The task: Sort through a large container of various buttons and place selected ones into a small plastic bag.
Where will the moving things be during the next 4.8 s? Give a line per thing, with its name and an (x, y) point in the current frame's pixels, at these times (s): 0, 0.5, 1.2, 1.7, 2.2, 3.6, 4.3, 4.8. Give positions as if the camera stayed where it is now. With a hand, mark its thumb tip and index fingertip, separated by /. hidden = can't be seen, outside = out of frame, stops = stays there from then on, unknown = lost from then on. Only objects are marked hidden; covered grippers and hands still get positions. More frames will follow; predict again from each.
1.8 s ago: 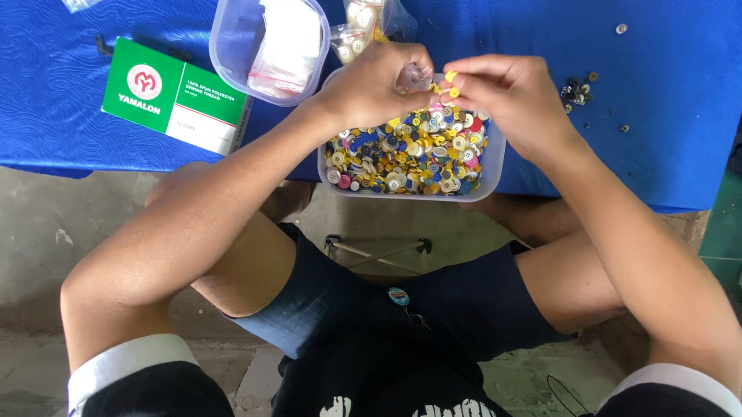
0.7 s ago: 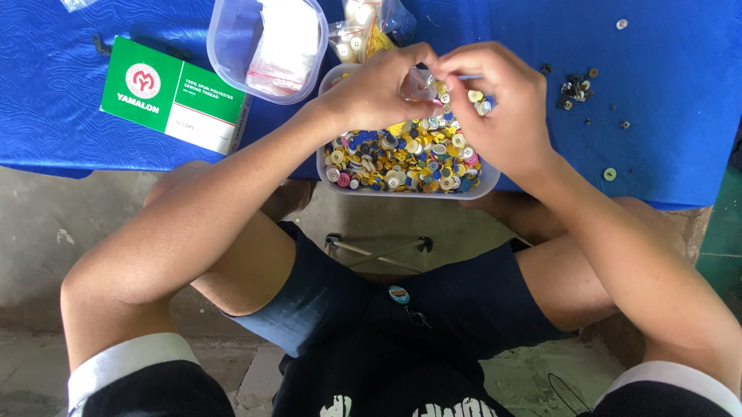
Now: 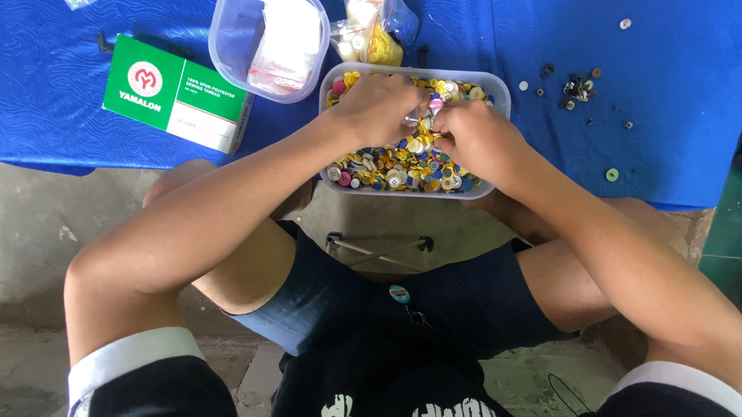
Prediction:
small clear zip bag: (415, 115) (420, 113) (424, 118) (411, 104) (409, 93) (411, 79) (416, 85) (421, 74)
few yellow buttons: hidden hidden hidden hidden hidden (444, 91) (445, 96) (456, 102)
left hand: (413, 127)/(419, 114) (420, 119)/(427, 109) (421, 127)/(414, 123) (412, 116)/(411, 113) (419, 107)/(423, 101) (436, 90)/(442, 89) (444, 101)/(449, 92) (453, 85)/(460, 52)
right hand: (440, 144)/(447, 144) (454, 121)/(445, 136) (444, 135)/(432, 133) (427, 143)/(426, 140) (434, 123)/(428, 118) (449, 97)/(442, 86) (451, 91)/(436, 89) (448, 87)/(441, 87)

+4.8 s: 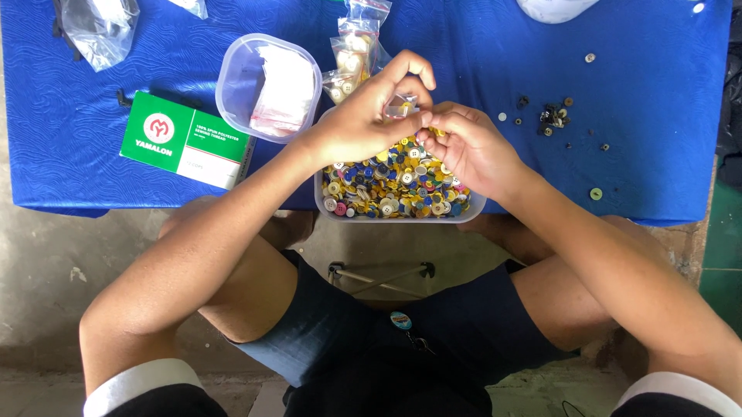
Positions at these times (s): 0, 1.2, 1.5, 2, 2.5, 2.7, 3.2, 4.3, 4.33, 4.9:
small clear zip bag: (400, 109) (397, 115) (402, 122) (394, 123) (406, 133) (419, 139) (425, 133) (427, 138) (427, 137) (390, 82)
few yellow buttons: (436, 131) (439, 130) (438, 125) (435, 141) (453, 119) (452, 115) (433, 119) hidden hidden hidden
left hand: (428, 116)/(431, 89) (424, 123)/(424, 116) (423, 134)/(428, 122) (404, 133)/(406, 125) (421, 158)/(426, 101) (431, 163)/(434, 106) (442, 143)/(414, 63) (449, 152)/(444, 82) (452, 152)/(444, 81) (411, 91)/(398, 73)
right hand: (428, 118)/(421, 119) (432, 110)/(425, 115) (441, 102)/(417, 107) (429, 122)/(403, 126) (458, 118)/(426, 98) (452, 117)/(431, 89) (446, 136)/(421, 91) (440, 130)/(429, 87) (445, 132)/(433, 86) (418, 162)/(408, 163)

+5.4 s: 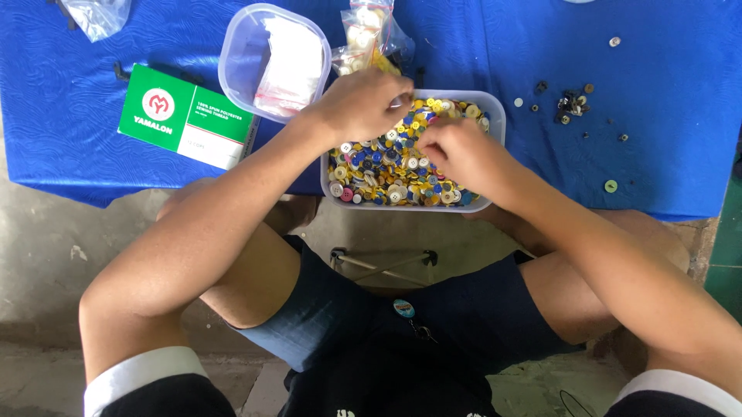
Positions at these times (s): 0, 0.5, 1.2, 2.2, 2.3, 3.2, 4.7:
small clear zip bag: (399, 102) (398, 121) (397, 127) (399, 104) (398, 102) (399, 98) (424, 95)
few yellow buttons: hidden hidden (416, 135) (426, 111) (427, 111) (429, 111) hidden
left hand: (412, 102)/(405, 113) (404, 129)/(402, 116) (408, 141)/(415, 126) (421, 118)/(425, 116) (422, 117)/(425, 115) (424, 121)/(419, 111) (451, 121)/(445, 113)
right hand: (427, 145)/(431, 162) (446, 119)/(431, 101) (432, 138)/(417, 131) (426, 125)/(428, 120) (427, 123)/(427, 125) (428, 112)/(420, 112) (437, 103)/(436, 109)

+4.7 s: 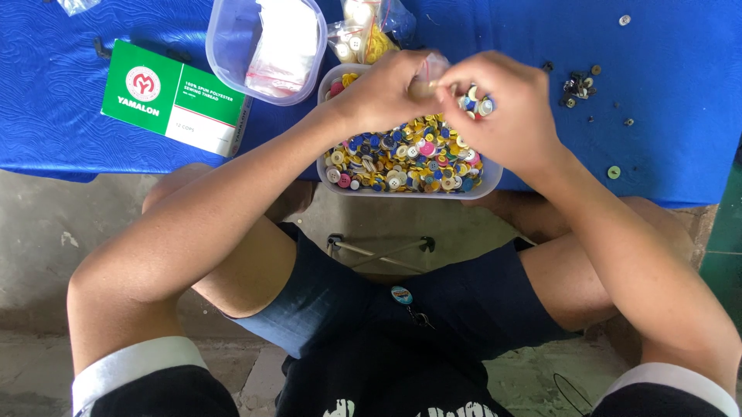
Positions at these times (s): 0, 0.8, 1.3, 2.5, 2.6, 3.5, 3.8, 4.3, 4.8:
small clear zip bag: (428, 75) (404, 85) (402, 97) (397, 115) (397, 114) (403, 117) (412, 129) (406, 94) (410, 76)
few yellow buttons: hidden hidden hidden hidden hidden (435, 113) (429, 124) (432, 112) (429, 92)
left hand: (456, 104)/(451, 95) (405, 97)/(384, 113) (401, 115)/(395, 105) (388, 126)/(389, 126) (391, 125)/(394, 121) (393, 127)/(401, 123) (391, 125)/(395, 122) (411, 118)/(410, 111) (427, 98)/(422, 96)
right hand: (442, 84)/(442, 91) (435, 115)/(412, 110) (412, 144)/(396, 123) (405, 143)/(410, 131) (398, 153)/(404, 128) (438, 116)/(431, 109) (436, 128)/(427, 122) (435, 116)/(427, 113) (422, 105)/(418, 88)

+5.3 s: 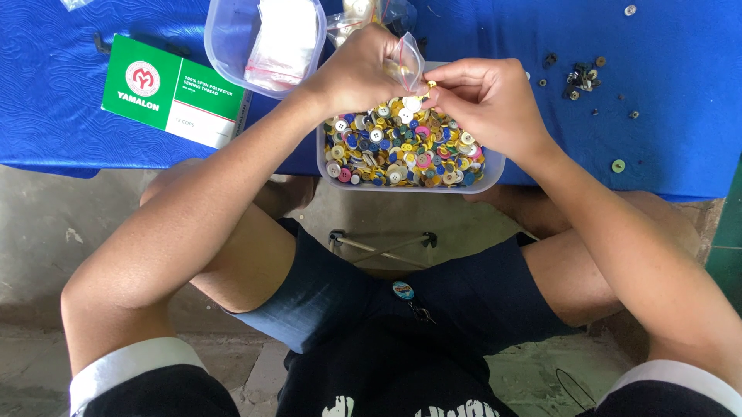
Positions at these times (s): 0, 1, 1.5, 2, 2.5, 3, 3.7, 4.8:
small clear zip bag: (405, 63) (403, 43) (420, 79) (422, 80) (413, 110) (413, 133) (412, 127) (412, 79)
few yellow buttons: (431, 85) (444, 72) (445, 68) (437, 74) hidden hidden hidden hidden
left hand: (429, 90)/(421, 89) (443, 66)/(427, 76) (454, 108)/(420, 88) (443, 101)/(421, 93) (405, 127)/(407, 123) (412, 157)/(415, 130) (410, 149)/(407, 133) (433, 116)/(425, 91)
right hand: (426, 96)/(420, 80) (437, 85)/(431, 72) (445, 73)/(443, 48) (437, 88)/(449, 70) (444, 100)/(444, 106) (423, 151)/(423, 142) (423, 142)/(423, 138) (456, 74)/(449, 61)

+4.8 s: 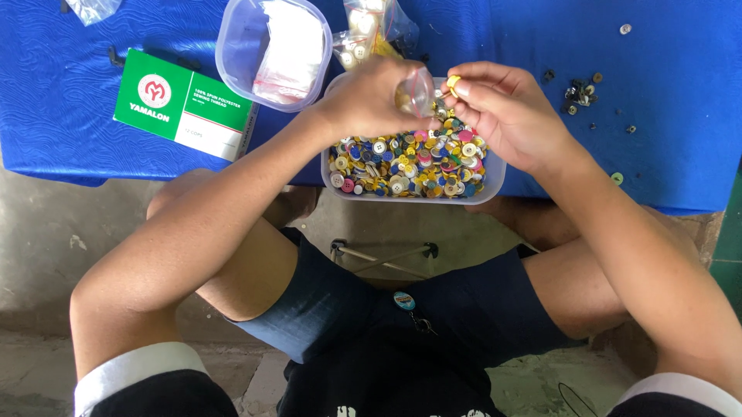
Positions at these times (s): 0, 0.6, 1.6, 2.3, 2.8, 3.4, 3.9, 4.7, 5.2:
small clear zip bag: (415, 93) (413, 91) (423, 103) (424, 109) (427, 100) (420, 86) (400, 140) (407, 144) (412, 147)
few yellow buttons: (453, 83) (466, 77) (433, 95) hidden hidden hidden hidden hidden hidden
left hand: (435, 128)/(428, 104) (422, 117)/(414, 96) (424, 120)/(429, 116) (425, 123)/(433, 107) (426, 117)/(436, 102) (433, 107)/(419, 86) (392, 144)/(388, 154) (402, 156)/(410, 143) (397, 156)/(408, 146)
right hand: (458, 88)/(451, 76) (462, 80)/(461, 69) (447, 100)/(434, 84) (440, 111)/(439, 70) (447, 101)/(453, 78) (417, 154)/(401, 147) (419, 156)/(417, 151) (439, 143)/(433, 140) (446, 141)/(439, 137)

